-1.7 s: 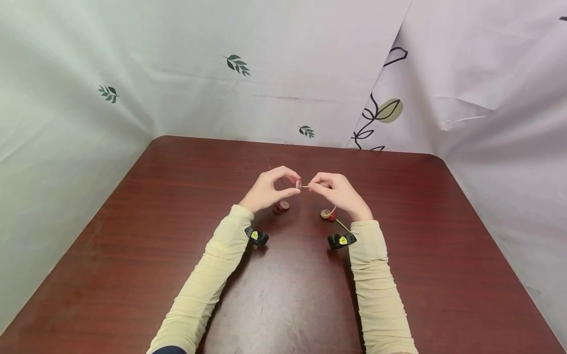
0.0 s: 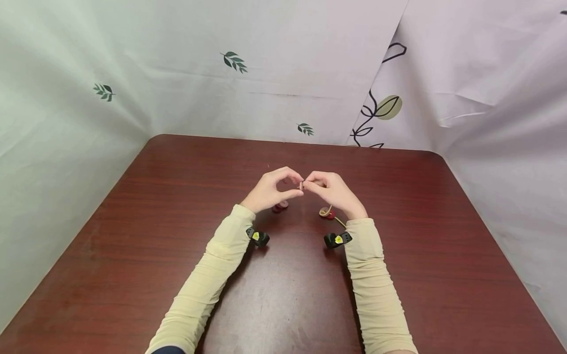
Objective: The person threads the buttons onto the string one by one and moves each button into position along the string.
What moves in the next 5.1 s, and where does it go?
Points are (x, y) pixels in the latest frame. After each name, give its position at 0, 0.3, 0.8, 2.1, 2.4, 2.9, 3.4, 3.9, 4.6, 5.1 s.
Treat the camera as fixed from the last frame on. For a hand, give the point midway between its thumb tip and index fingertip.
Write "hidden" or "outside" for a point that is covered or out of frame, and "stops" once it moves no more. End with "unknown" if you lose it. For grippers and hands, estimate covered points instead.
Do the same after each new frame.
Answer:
yellow string: (330, 208) (330, 208) (329, 208) (321, 203) (305, 193) (305, 194) (306, 197) (305, 199) (303, 205) (311, 202)
pale pink button: (301, 186) (303, 185) (303, 185) (309, 195) (312, 201) (316, 208) (320, 213) stops
left hand: (299, 188) (299, 187) (299, 192) (282, 181) (277, 173) (270, 165) (273, 168) (277, 171) (286, 177) (289, 181)
right hand: (299, 187) (300, 185) (299, 187) (310, 195) (313, 201) (318, 209) (322, 214) (322, 210) (297, 181) (293, 181)

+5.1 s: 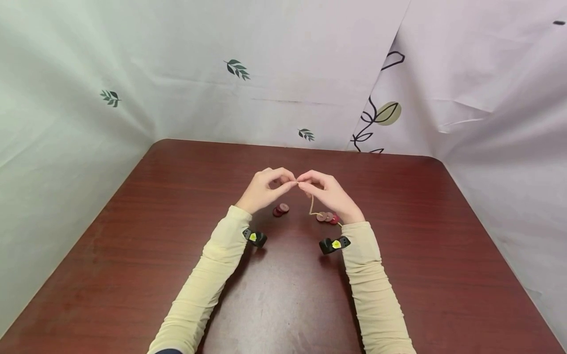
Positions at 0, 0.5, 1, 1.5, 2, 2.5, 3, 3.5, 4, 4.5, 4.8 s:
yellow string: (312, 206) (318, 206) (321, 207) (323, 206) (323, 208) stops
pale pink button: (283, 206) (283, 206) (283, 206) (284, 206) (284, 206) (286, 205) (289, 199) (292, 194) stops
left hand: (290, 185) (293, 187) (292, 189) (293, 201) (285, 206) (286, 205) (290, 201) (292, 197) stops

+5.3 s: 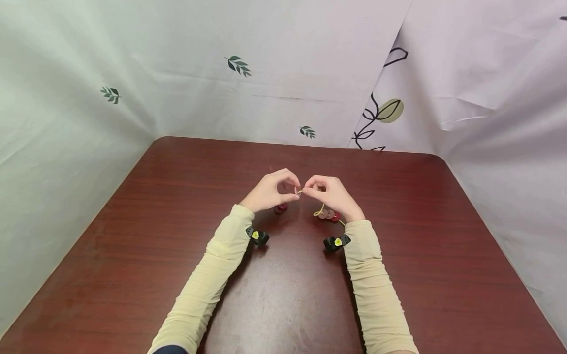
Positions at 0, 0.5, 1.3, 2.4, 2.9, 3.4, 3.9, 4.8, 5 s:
yellow string: (322, 208) (323, 208) (321, 208) (316, 209) (317, 209) (317, 207) (305, 208) (302, 191) (303, 192)
pale pink button: (298, 191) (297, 190) (297, 191) (297, 189) (300, 188) (301, 188) (302, 191) (310, 198) (313, 201)
left hand: (295, 193) (295, 192) (295, 193) (296, 192) (296, 192) (293, 189) (289, 183) (283, 177) (281, 177)
right hand: (300, 191) (301, 190) (299, 193) (296, 192) (298, 190) (298, 189) (300, 193) (308, 201) (312, 203)

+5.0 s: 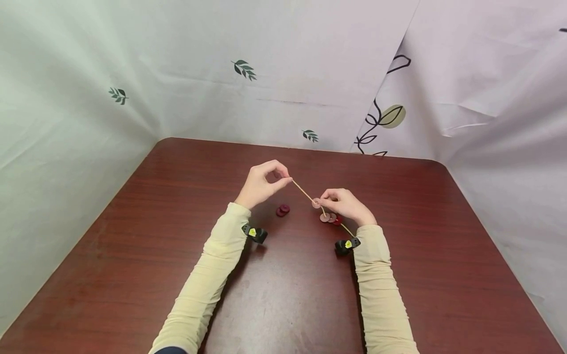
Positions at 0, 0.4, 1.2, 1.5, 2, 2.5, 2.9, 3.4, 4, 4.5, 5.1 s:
yellow string: (307, 195) (308, 197) (309, 200) (307, 203) (306, 205) (306, 206) (318, 205) stops
pale pink button: (316, 204) (319, 207) (322, 215) stops
dark red button: (284, 208) (284, 208) (284, 208) (284, 208) (284, 208) (284, 208) (284, 208) (284, 208) (287, 208) (287, 208) (293, 195)
left hand: (286, 179) (283, 177) (285, 179) (287, 180) (289, 182) (292, 186) (295, 190) (297, 197) (287, 207) (287, 206) (294, 198)
right hand: (315, 206) (319, 209) (325, 215) (321, 210) (305, 192) (296, 185) (299, 190) stops

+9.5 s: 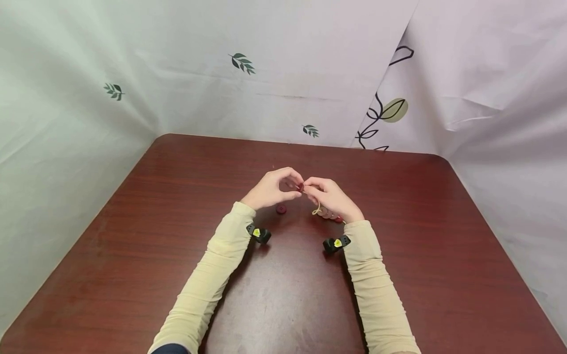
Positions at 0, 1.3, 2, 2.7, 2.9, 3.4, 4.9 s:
yellow string: (318, 207) (322, 204) (307, 189) (305, 195) (305, 195) (305, 198) (311, 203)
dark red button: (300, 187) (304, 189) (312, 193) (317, 210) (318, 211) stops
left hand: (298, 190) (296, 189) (286, 176) (279, 170) (280, 171) (281, 174) (288, 181)
right hand: (300, 192) (304, 191) (311, 196) (317, 210) (318, 212) (319, 210) (290, 184)

